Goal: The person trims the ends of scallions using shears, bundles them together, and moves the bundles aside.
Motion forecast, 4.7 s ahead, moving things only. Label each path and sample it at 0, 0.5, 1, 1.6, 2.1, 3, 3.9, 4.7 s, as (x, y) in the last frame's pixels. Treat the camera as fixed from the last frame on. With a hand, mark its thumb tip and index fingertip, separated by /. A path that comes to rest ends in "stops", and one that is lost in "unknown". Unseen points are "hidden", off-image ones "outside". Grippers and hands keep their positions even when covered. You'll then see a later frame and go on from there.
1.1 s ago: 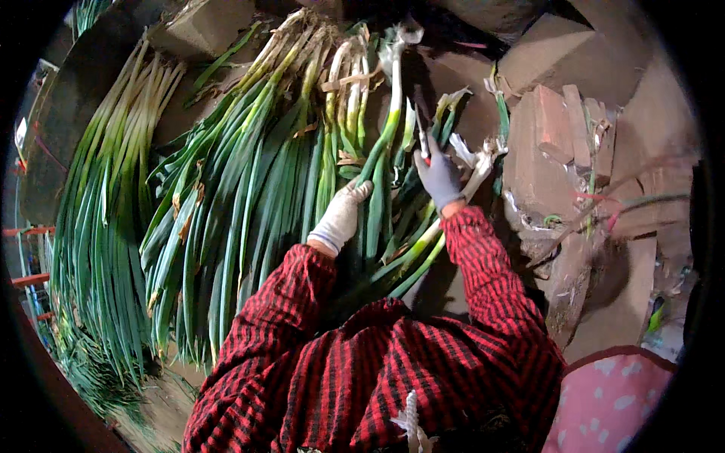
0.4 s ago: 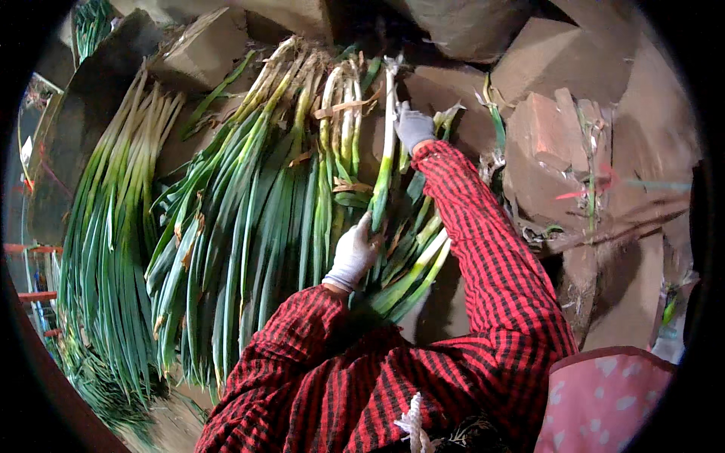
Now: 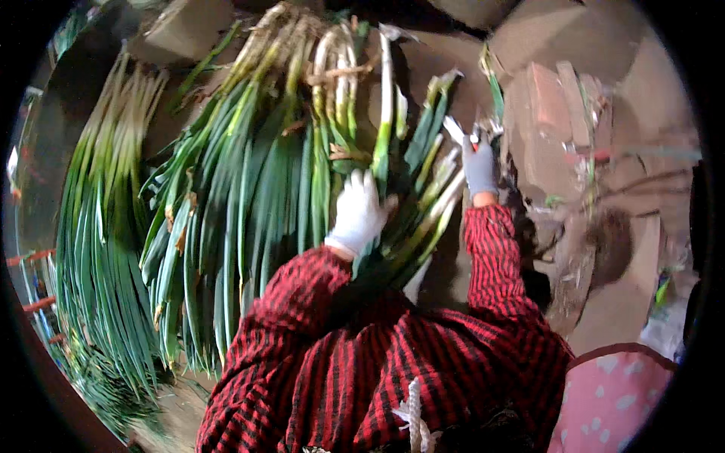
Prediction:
red-handled shears: (475, 136) (487, 218) stops
single white-stemmed scallion: (381, 161) (354, 102) (372, 96) hidden hidden hidden hidden hidden
bunch of trimmed scallions: (426, 229) (426, 229) (419, 240) (446, 237) (435, 227) (381, 175) (323, 408) (336, 399)
left hand: (390, 197)/(368, 168) (358, 95)/(362, 89) (376, 86)/(374, 69) (426, 215)/(424, 201) (418, 188)/(415, 178) (366, 121)/(369, 100) (312, 385)/(307, 349) (319, 390)/(306, 364)
right hand: (463, 136)/(473, 134) (442, 215)/(445, 209) (426, 209)/(427, 208) (439, 213)/(428, 209) (423, 220)/(417, 216) (448, 175)/(459, 171) (433, 118)/(428, 111) (403, 161)/(398, 145)

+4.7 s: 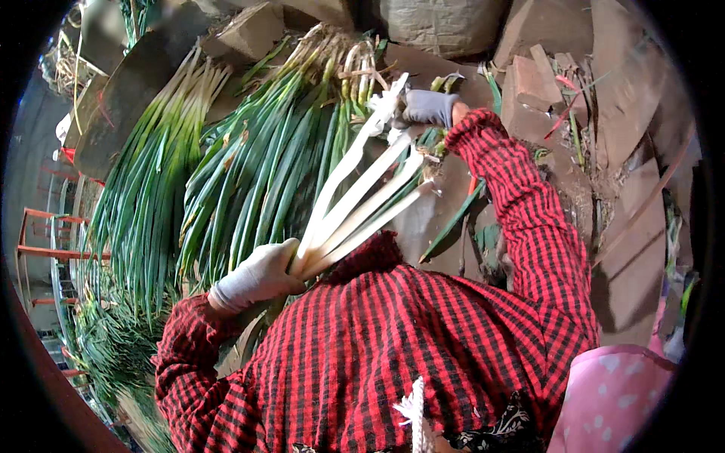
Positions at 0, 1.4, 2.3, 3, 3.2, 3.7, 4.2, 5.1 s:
bunch of trimmed scallions: (312, 256) (314, 259) (191, 204) (176, 127) (181, 117) (191, 122) stops
loose scallion leaves: (425, 147) (425, 147) (425, 147) (425, 147) (425, 147) (425, 147) (446, 156) (459, 150)
left hand: (305, 290)/(300, 263) (318, 287)/(298, 271) (196, 235)/(187, 221) (186, 126)/(187, 116) (182, 128)/(181, 120) (319, 175)/(327, 155) (426, 199)/(437, 186) (380, 178)/(383, 164)
right hand: (396, 116)/(395, 111) (454, 86)/(452, 92) (495, 135)/(496, 132) (477, 219)/(483, 214) (465, 236)/(472, 233) (480, 201)/(501, 203) (461, 173)/(466, 165) (480, 214)/(498, 200)

